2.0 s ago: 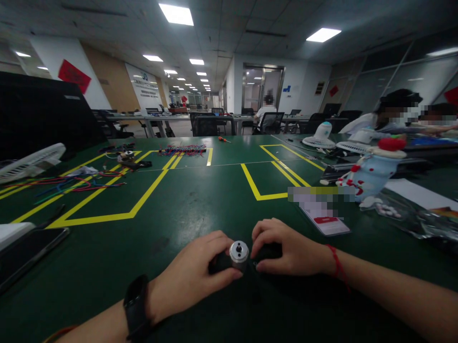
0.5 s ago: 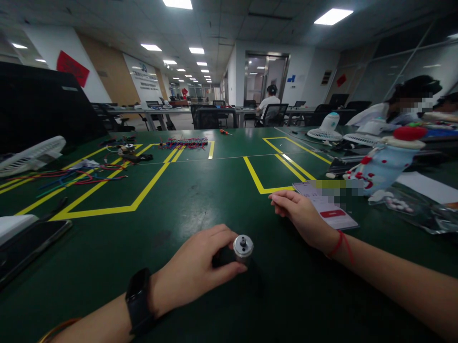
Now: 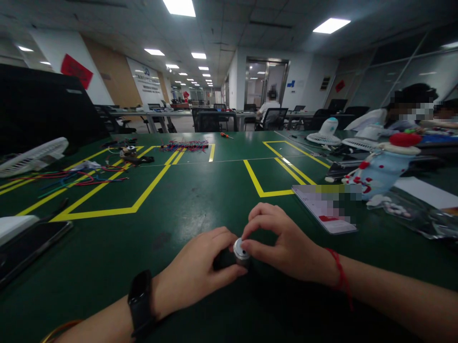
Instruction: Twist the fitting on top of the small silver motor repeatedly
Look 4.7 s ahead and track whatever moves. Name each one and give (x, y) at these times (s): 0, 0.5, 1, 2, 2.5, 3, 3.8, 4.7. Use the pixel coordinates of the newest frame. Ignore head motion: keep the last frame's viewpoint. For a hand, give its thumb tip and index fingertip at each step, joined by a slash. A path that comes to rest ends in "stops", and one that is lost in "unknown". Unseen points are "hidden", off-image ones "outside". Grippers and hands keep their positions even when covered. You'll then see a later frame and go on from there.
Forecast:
small dark metal ring fitting: (243, 242) (257, 258) (243, 245) (243, 245) (243, 245) (252, 225) (258, 259) (258, 259)
right hand: (245, 243)/(246, 238) (264, 265)/(259, 260) (273, 210)/(269, 213) (268, 207)/(259, 205) (261, 232)/(255, 233) (256, 232)/(253, 232) (274, 212)/(270, 214) (253, 239)/(247, 229)

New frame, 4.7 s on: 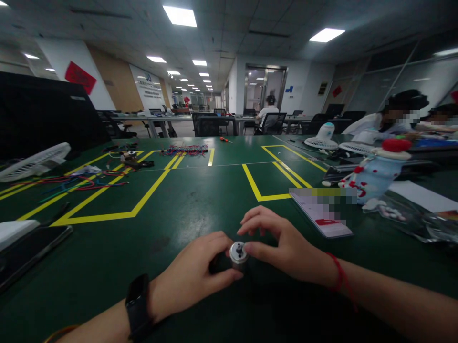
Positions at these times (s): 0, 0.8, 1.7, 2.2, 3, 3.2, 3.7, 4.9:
small dark metal ring fitting: (239, 249) (241, 245) (256, 265) (252, 260) (241, 248) (241, 248) (240, 244) (252, 255)
right hand: (248, 242)/(243, 233) (245, 252)/(243, 243) (271, 209)/(269, 214) (256, 265)/(251, 257) (264, 209)/(259, 212) (271, 203)/(266, 201) (245, 244)/(244, 240) (260, 260)/(256, 253)

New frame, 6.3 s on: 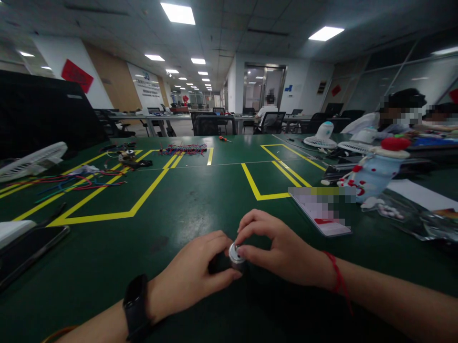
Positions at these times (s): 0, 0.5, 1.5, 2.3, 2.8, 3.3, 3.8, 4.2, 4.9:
small dark metal ring fitting: (236, 247) (254, 263) (251, 259) (239, 249) (237, 248) (253, 263) (255, 261) (255, 261) (238, 244)
right hand: (242, 250)/(238, 244) (259, 270)/(254, 264) (254, 263)/(252, 255) (269, 203)/(266, 209) (242, 250)/(240, 242) (257, 267)/(254, 261) (271, 204)/(270, 209) (262, 260)/(256, 247) (243, 250)/(238, 245)

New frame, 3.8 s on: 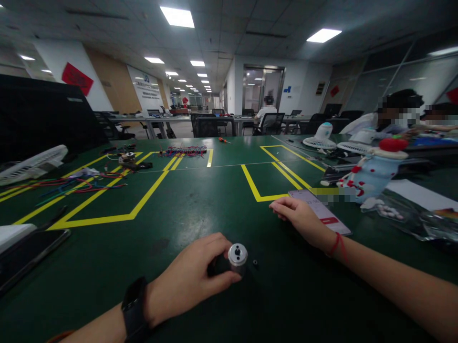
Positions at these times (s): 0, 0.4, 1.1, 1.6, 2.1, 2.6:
small dark metal ring fitting: (255, 263) (255, 263) (238, 245) (239, 250) (239, 250) (248, 232)
right hand: (271, 205)/(270, 210) (262, 262)/(256, 249) (242, 252)/(238, 247) (259, 218)/(253, 217) (259, 223)/(259, 225) (249, 242)/(247, 239)

